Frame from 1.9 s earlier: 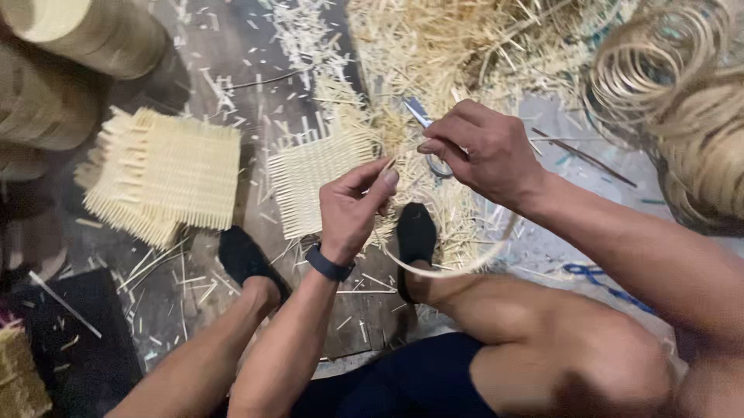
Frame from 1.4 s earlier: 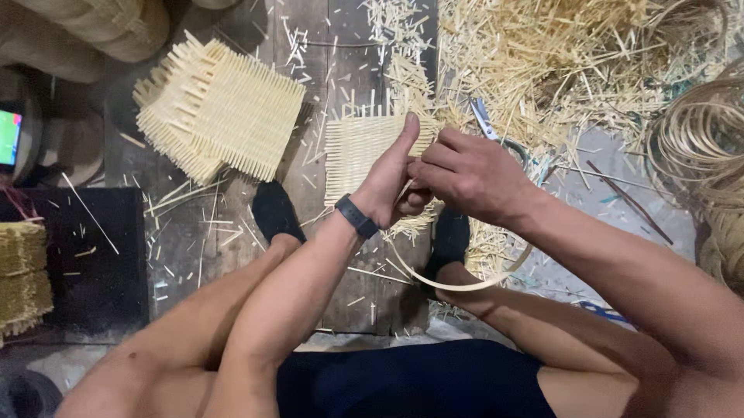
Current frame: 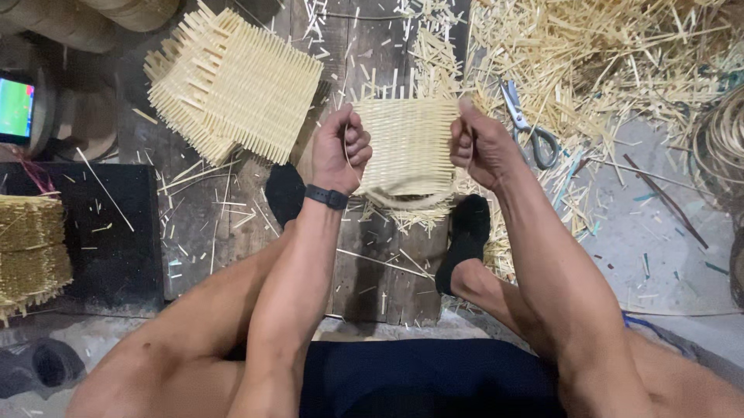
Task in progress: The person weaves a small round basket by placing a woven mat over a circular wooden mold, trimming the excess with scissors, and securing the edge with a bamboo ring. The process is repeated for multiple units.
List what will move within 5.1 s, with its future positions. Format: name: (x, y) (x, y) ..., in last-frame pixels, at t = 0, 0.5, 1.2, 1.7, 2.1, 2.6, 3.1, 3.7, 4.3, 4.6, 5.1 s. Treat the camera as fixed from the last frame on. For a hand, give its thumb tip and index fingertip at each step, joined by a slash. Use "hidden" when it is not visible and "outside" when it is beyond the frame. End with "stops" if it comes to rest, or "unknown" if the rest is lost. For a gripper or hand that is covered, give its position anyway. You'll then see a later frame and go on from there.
thin bamboo ring: (407, 157) (400, 152) (403, 144) (408, 136) (415, 132) (428, 144) (428, 140) (422, 141) (439, 119) (421, 154) (414, 160)
woven bamboo mat: (406, 147) (406, 147) (406, 147) (406, 147) (406, 147) (443, 134) (436, 140) (428, 138) (446, 125) (427, 158) (421, 156)
round wooden mold: hidden hidden hidden hidden hidden hidden hidden hidden (443, 113) (421, 153) (414, 160)
large metal scissors: (523, 128) (523, 128) (523, 128) (523, 128) (523, 128) (523, 128) (523, 128) (523, 128) (523, 128) (530, 137) (513, 169)
left hand: (342, 106)/(347, 122) (354, 150)/(352, 144) (357, 145)/(348, 140) (365, 130)/(358, 123) (373, 113)/(370, 107) (417, 88)/(415, 86) (418, 86)/(411, 87) (396, 91)/(391, 98) (420, 144)/(423, 128) (401, 189)/(400, 161) (434, 186)/(416, 129)
right hand: (462, 106)/(459, 134) (445, 149)/(449, 142) (449, 141)/(449, 140) (457, 131)/(462, 126) (455, 131)/(462, 120) (396, 181)/(398, 140) (444, 82)/(442, 91) (441, 78)/(440, 103) (597, 135)/(609, 139) (531, 177)/(543, 169) (498, 188)/(508, 196)

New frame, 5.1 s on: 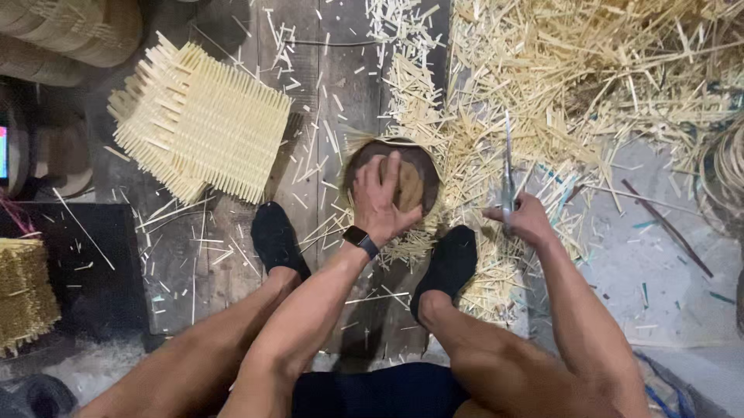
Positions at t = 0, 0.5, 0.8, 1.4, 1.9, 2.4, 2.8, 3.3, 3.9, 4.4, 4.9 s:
thin bamboo ring: (393, 183) (388, 192) (388, 192) (391, 195) (393, 193) (390, 195) stops
woven bamboo mat: (393, 183) (388, 192) (388, 192) (391, 195) (393, 193) (390, 195) (385, 197) (388, 201) (387, 200) hidden hidden
round wooden mold: (393, 183) (389, 193) (391, 193) (394, 198) (394, 195) (392, 197) stops
large metal scissors: (508, 186) (437, 209) (462, 202) (458, 185) (467, 186) (467, 180) (459, 187) (453, 185) (451, 187) (459, 182) (451, 183)
left hand: (415, 209)/(394, 152) (409, 216)/(384, 165) (411, 216)/(383, 165) (396, 232)/(404, 176) (408, 232)/(386, 174) (396, 231)/(392, 176) (405, 222)/(373, 170) (393, 231)/(394, 174) (402, 223)/(379, 172) (407, 222)/(388, 168) (396, 236)/(410, 180)
right hand: (490, 208)/(502, 215) (427, 226)/(432, 240) (452, 213)/(479, 204) (467, 201)/(488, 195) (472, 200)/(491, 193) (466, 198)/(494, 190) (470, 201)/(487, 190) (459, 200)/(484, 188) (469, 202)/(484, 191) (472, 198)/(484, 188) (459, 200)/(483, 183)

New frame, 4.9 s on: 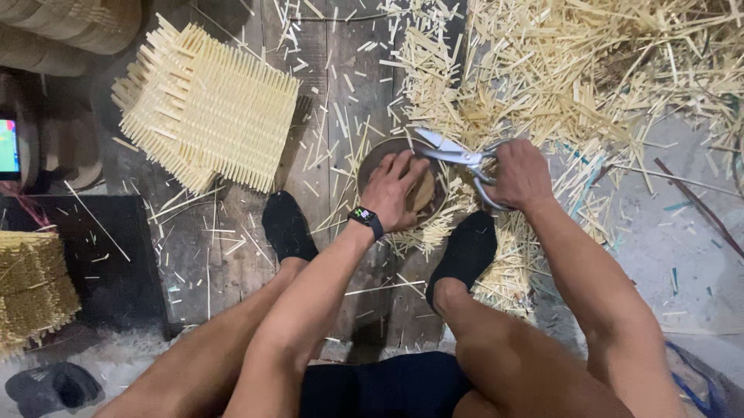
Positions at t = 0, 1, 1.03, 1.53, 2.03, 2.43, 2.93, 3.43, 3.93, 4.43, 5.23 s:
thin bamboo ring: (402, 181) (423, 192) (422, 192) (425, 188) (419, 170) (410, 166) (394, 161) (337, 22) hidden hidden hidden
woven bamboo mat: hidden hidden hidden hidden hidden (410, 167) (398, 158) (345, 23) hidden hidden hidden
round wooden mold: (402, 181) (424, 194) (424, 194) (426, 189) (419, 169) (414, 166) (438, 181) (478, 181) (398, 168) (394, 167) hidden
large metal scissors: (470, 160) (542, 140) stops
woven bamboo mat: (232, 114) (232, 114) (232, 114) (232, 114) (232, 114) (232, 114) (232, 114) (232, 114) (232, 114) (206, 95) (402, 170)
left hand: (412, 219)/(426, 159) (409, 159)/(404, 146) (408, 159)/(403, 146) (386, 194)/(383, 199) (394, 199)/(394, 205) (385, 194)/(380, 194) (356, 144)/(361, 140) (348, 119)/(350, 115) (352, 162)/(343, 155) (274, 149)/(237, 116) (375, 206)/(361, 176)
right hand: (477, 178)/(504, 158) (459, 171)/(464, 174) (459, 171)/(465, 173) (463, 185)/(469, 190) (455, 192)/(456, 195) (448, 191)/(465, 173) (454, 192)/(455, 161) (497, 194)/(490, 165) (443, 180)/(431, 175) (457, 177)/(451, 175) (443, 173)/(450, 159)

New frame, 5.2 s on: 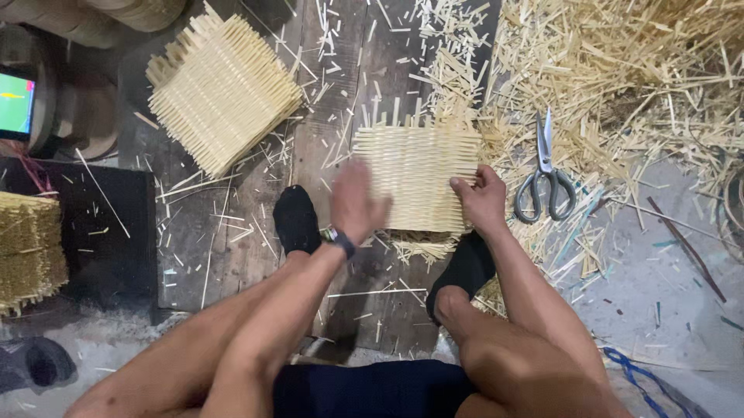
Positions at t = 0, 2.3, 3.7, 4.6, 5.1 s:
woven bamboo mat: (416, 174) (436, 160) stops
bundle of bamboo rings: hidden outside (610, 286) stops
thin bamboo ring: hidden hidden hidden outside (561, 276)
left hand: (384, 208)/(374, 178) (260, 149)/(235, 134) (310, 45)/(304, 30) (497, 55)/(511, 26) (537, 99)/(534, 188)
right hand: (452, 183)/(459, 171) outside (743, 146)/(740, 147) outside (541, 192)/(547, 181)

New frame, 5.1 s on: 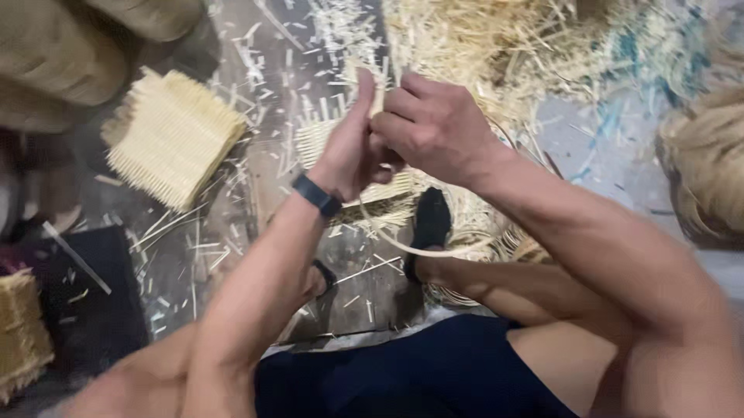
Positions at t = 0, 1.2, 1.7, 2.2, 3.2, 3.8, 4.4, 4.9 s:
thin bamboo ring: (430, 197) (354, 168) (349, 178) (346, 169) (353, 176) (359, 164) (358, 167) (358, 172)
left hand: (355, 70)/(389, 139) (293, 128)/(300, 145) (302, 170)/(301, 170) (309, 181)/(304, 177) (316, 187)/(308, 181) (337, 130)/(337, 128) (340, 130)/(339, 128) (345, 135)/(342, 141)
right hand: (386, 136)/(382, 124) (414, 111)/(416, 144) (382, 157)/(387, 153) (383, 157)/(386, 153) (387, 158)/(390, 154) (343, 212)/(339, 176) (342, 202)/(338, 171) (360, 128)/(361, 137)

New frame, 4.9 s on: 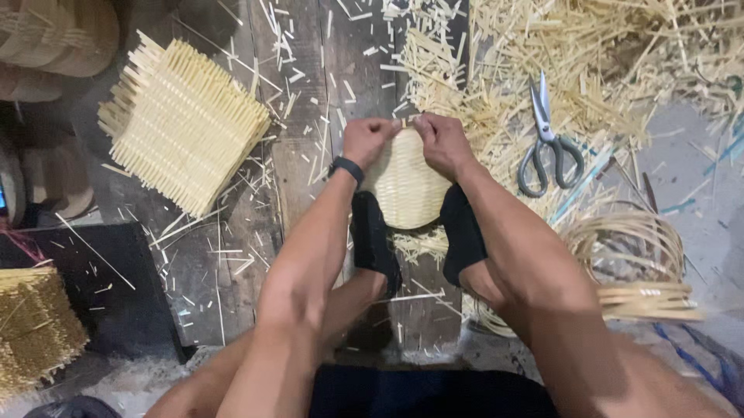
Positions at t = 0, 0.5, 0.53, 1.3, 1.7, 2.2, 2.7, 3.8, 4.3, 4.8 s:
round wooden mold: hidden hidden hidden (408, 171) (397, 171) (404, 177) (407, 185) stops
large metal scissors: (546, 137) (546, 137) (546, 137) (542, 138) (524, 146) (461, 190) (465, 176) (482, 161) (502, 184) (471, 171)
left hand: (394, 124)/(390, 129) (364, 139)/(362, 138) (364, 138)/(362, 137) (383, 210)/(397, 198) (420, 189)/(382, 145) (419, 211)/(394, 156) (427, 206)/(396, 154) (427, 211)/(401, 157) (432, 209)/(392, 163) (430, 211)/(398, 160)
right hand: (416, 123)/(415, 131) (418, 116)/(420, 134) (419, 116)/(420, 132) (538, 179)/(563, 160) (516, 186)/(520, 184) (448, 205)/(453, 216) (471, 193)/(504, 180) (488, 183)/(514, 166) (498, 200)/(531, 183) (482, 191)/(504, 176)

